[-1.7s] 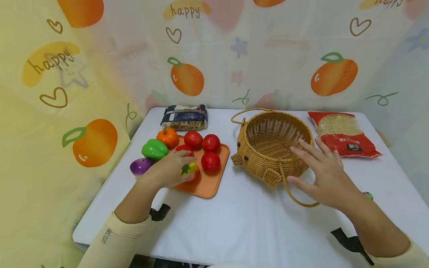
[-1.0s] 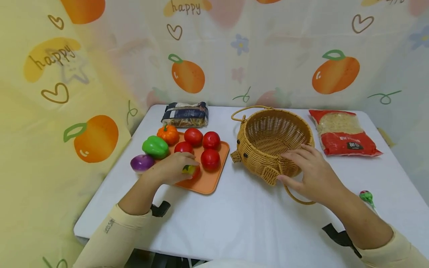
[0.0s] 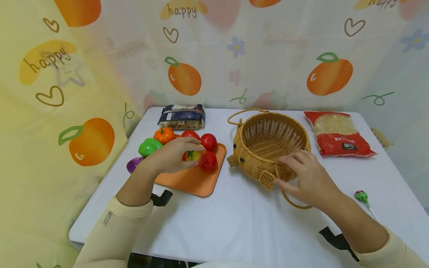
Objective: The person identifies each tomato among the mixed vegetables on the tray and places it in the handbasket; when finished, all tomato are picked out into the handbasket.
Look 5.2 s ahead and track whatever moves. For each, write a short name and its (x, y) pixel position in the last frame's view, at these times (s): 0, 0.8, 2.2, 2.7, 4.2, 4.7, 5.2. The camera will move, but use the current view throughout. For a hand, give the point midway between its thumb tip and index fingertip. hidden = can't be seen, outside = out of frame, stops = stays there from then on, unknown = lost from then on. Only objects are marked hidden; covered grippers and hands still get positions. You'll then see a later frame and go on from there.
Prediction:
yellow-red tomato: (196, 156) (232, 134) (256, 150) (272, 163) hidden hidden hidden
left hand: (197, 157) (233, 138) (259, 146) (253, 139) (209, 165) (208, 165) (213, 157)

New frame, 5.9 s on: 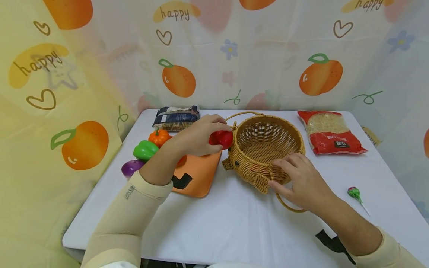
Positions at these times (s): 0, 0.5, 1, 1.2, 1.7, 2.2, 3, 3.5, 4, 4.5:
red tomato: (223, 138) (243, 131) (255, 143) (255, 146) (248, 148) (247, 152) stops
red tomato: (204, 141) (204, 141) (204, 141) (204, 141) (204, 141) (204, 141) (208, 143) (206, 145) (210, 144) (214, 138)
left hand: (223, 140) (243, 133) (256, 144) (257, 146) (255, 143) (233, 135) (210, 144) (206, 147) (210, 146) (212, 138)

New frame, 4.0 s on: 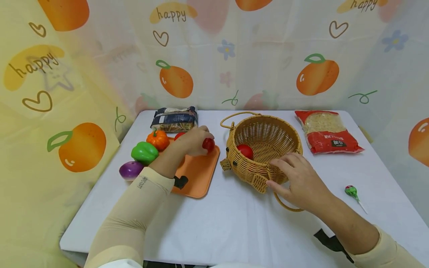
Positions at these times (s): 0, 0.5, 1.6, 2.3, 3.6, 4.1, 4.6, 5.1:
red tomato: (207, 144) (210, 138) (253, 135) (263, 151) hidden hidden hidden hidden
left hand: (207, 146) (210, 139) (250, 136) (257, 145) (196, 141) (178, 154) (176, 157) (182, 158)

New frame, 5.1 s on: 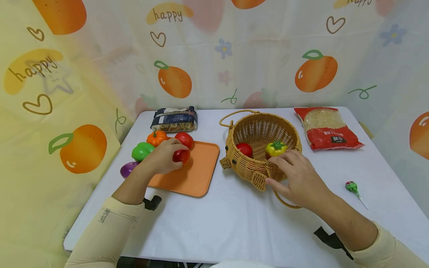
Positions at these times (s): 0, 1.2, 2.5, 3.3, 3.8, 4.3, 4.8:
red tomato: (181, 156) (227, 124) hidden hidden hidden hidden hidden
left hand: (182, 158) (226, 128) (253, 138) (205, 129) (191, 139) (187, 142) (191, 143)

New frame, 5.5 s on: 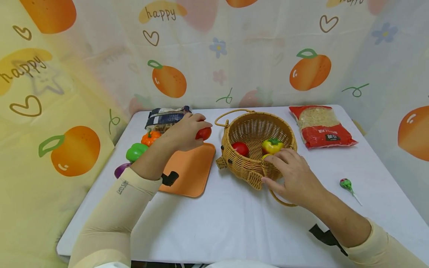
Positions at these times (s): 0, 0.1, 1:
red tomato: (203, 132) (207, 131) (249, 137)
left hand: (204, 135) (207, 133) (249, 138)

